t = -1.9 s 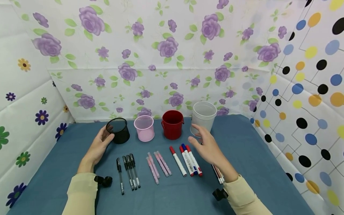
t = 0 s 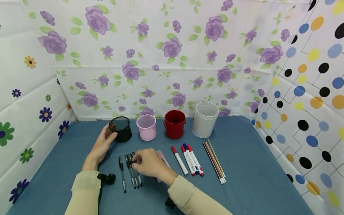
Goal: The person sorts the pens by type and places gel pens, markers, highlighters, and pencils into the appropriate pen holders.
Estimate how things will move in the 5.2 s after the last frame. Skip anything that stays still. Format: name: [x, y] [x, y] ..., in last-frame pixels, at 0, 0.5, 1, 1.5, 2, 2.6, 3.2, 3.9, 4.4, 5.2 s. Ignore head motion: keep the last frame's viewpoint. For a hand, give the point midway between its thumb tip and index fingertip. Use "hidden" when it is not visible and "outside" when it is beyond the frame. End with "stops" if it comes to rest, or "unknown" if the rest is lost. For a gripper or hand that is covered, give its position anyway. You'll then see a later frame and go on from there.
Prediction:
black gel pen: [123, 174] [123, 174] [122, 174] [124, 173] [124, 172] [132, 154] [136, 140] [133, 121] [129, 112] [124, 113]
right hand: [132, 161] [124, 169] [123, 174] [126, 176] [126, 176] [132, 157] [136, 144] [133, 125] [128, 117] [123, 116]

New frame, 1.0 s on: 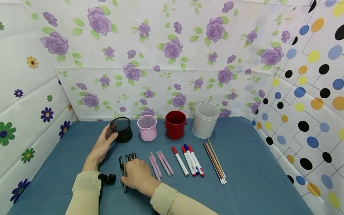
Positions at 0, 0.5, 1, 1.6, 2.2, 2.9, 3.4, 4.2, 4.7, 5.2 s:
black gel pen: [123, 174] [125, 173] [125, 172] [132, 154] [137, 141] [134, 121] [130, 112] [125, 114] [123, 119] [125, 123]
right hand: [124, 175] [126, 176] [127, 176] [133, 158] [137, 144] [134, 125] [129, 117] [124, 116] [122, 120] [124, 121]

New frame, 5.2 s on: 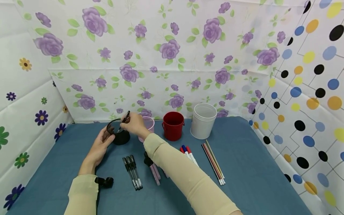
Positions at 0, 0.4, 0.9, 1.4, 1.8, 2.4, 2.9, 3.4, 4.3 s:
right hand: [121, 123] [120, 123] [125, 117] [128, 120] [126, 135] [127, 158] [127, 166] [129, 171] [129, 172]

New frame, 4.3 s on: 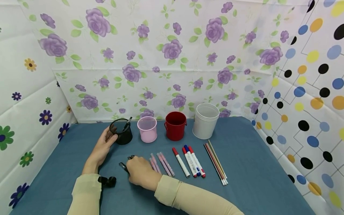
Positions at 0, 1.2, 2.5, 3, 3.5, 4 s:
black gel pen: [131, 175] [132, 170] [141, 139] [140, 123] [134, 113] [129, 110]
right hand: [131, 172] [131, 169] [140, 140] [140, 124] [133, 115] [128, 111]

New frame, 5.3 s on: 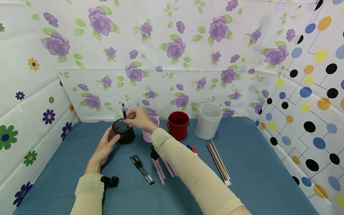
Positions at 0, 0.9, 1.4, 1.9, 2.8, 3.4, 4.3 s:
black gel pen: [126, 119] [119, 128] stops
right hand: [125, 119] [128, 119] [133, 122] [138, 126] [148, 142] [146, 153] [139, 164]

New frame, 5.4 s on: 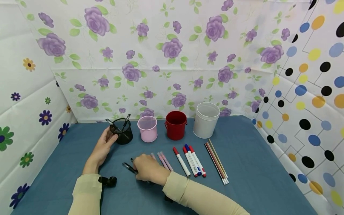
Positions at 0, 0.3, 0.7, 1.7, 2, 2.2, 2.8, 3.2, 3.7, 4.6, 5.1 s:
black gel pen: [137, 173] [137, 173] [137, 171] [137, 159] [137, 147] [139, 141] [135, 126] [131, 122] [127, 113] [122, 116] [122, 120]
right hand: [135, 172] [135, 172] [136, 170] [138, 159] [138, 149] [139, 142] [135, 128] [131, 123] [127, 117] [121, 117] [122, 121]

